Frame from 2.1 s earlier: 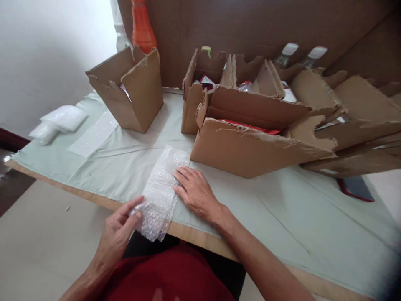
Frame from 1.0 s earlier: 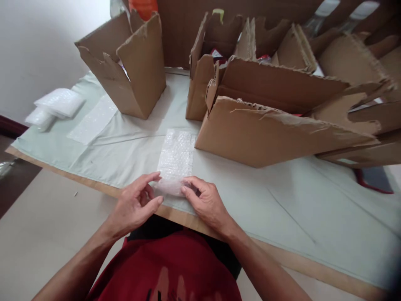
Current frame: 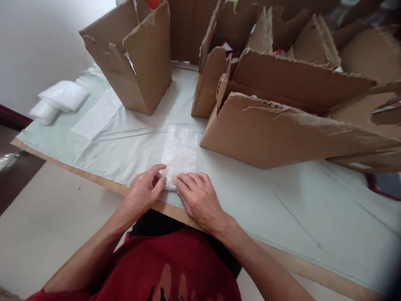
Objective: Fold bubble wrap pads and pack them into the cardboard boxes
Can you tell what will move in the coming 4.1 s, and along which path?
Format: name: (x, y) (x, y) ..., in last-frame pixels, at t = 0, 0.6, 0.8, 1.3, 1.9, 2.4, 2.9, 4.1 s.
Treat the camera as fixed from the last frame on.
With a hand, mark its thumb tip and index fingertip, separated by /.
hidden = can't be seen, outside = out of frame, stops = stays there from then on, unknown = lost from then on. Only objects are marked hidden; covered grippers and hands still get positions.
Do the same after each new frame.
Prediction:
bubble wrap sheet: (180, 157) (176, 157) (177, 156) (178, 155) (178, 153) (180, 152) stops
left hand: (164, 178)/(167, 167) (164, 179)/(167, 177) (162, 174)/(168, 170) (163, 170)/(168, 165) (166, 167)/(169, 164) (169, 166)/(168, 158) (169, 158)/(171, 159) (173, 142)/(176, 148)
right hand: (180, 188)/(172, 182) (178, 174)/(172, 176) (179, 170)/(176, 167) (175, 146)/(177, 161) (181, 167)/(172, 166) (180, 172)/(176, 170) (184, 163)/(180, 156) (182, 161)/(176, 160)

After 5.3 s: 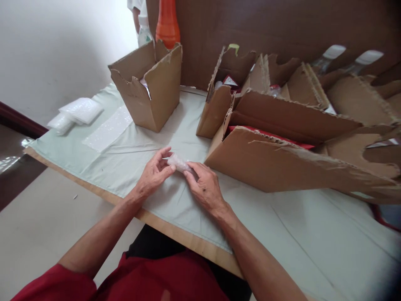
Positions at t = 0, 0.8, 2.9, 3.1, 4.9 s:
bubble wrap sheet: (179, 163) (195, 192) (358, 115) (249, 136) (155, 158)
cardboard box with red snack bags: (282, 145) (282, 145) (286, 159) (281, 154) (242, 173)
left hand: (177, 165)/(172, 148) (202, 202)/(202, 162) (222, 154)/(244, 153) (220, 156)/(242, 153) (193, 189)/(178, 200)
right hand: (186, 171)/(181, 165) (201, 208)/(199, 181) (357, 115)/(346, 115) (264, 127)/(264, 131) (297, 227)/(307, 183)

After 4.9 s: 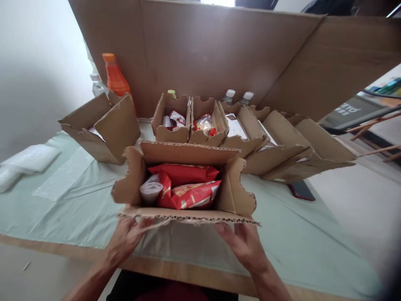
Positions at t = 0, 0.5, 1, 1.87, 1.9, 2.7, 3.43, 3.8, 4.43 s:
cardboard box with red snack bags: (185, 188) (279, 171) (230, 157) (112, 167) (113, 167) (137, 128) (140, 126) stops
cardboard box with white and purple packs: (105, 128) (105, 128) (105, 128) (105, 128) (105, 128) (105, 128) (105, 128) (105, 128) (94, 153)
left hand: (152, 212)/(142, 227) (198, 199)/(191, 171) (180, 185)/(174, 164) (131, 221)/(103, 205) (132, 221)/(104, 205) (153, 171)/(142, 154) (137, 174)/(133, 160) (83, 140)/(80, 121) (92, 168)/(97, 172)

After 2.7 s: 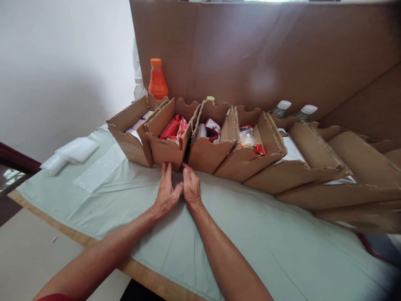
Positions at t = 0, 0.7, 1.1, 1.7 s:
cardboard box with white and purple packs: (135, 131) (135, 131) (135, 131) (132, 162)
left hand: (181, 182)/(171, 162) (165, 183)/(162, 167) (123, 143)/(123, 124) (131, 177)/(133, 180)
right hand: (185, 168)/(180, 164) (189, 166)/(180, 174) stops

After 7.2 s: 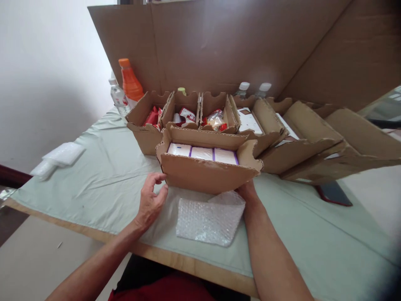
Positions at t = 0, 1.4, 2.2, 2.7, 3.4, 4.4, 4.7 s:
bubble wrap sheet: (210, 219) (222, 254) (187, 216) (204, 226) (194, 223) (192, 225) (190, 225)
left hand: (164, 184)/(166, 178) (189, 239)/(183, 241) (162, 209)/(168, 199) (182, 209)/(187, 202) (167, 229)/(174, 216) (150, 220)/(148, 211) (155, 222)/(152, 224)
right hand: (231, 159)/(227, 160) (304, 253)/(301, 234) (219, 207)/(222, 198) (237, 225)/(237, 216) (220, 231)/(219, 217) (235, 226)/(234, 215) (220, 215)/(218, 214)

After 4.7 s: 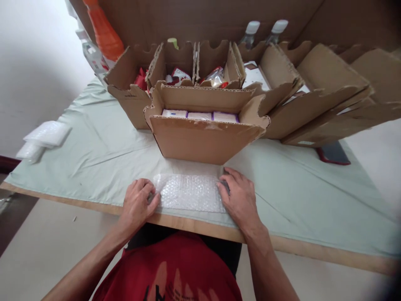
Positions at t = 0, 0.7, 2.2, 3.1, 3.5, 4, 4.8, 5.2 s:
bubble wrap sheet: (190, 192) (155, 191) (150, 182) (151, 173) (148, 173) stops
left hand: (155, 192)/(154, 195) (136, 159)/(136, 150) (135, 221)/(142, 191) (145, 201)/(149, 201) (135, 197)/(137, 194) (136, 190)/(139, 180) (135, 197)/(139, 193) (137, 188)/(140, 185)
right hand: (220, 181)/(218, 181) (173, 203)/(165, 188) (167, 200)/(156, 195) (162, 197)/(155, 195) (165, 192)/(160, 195) (162, 190)/(159, 182) (153, 191)/(151, 194) (155, 194)/(152, 189)

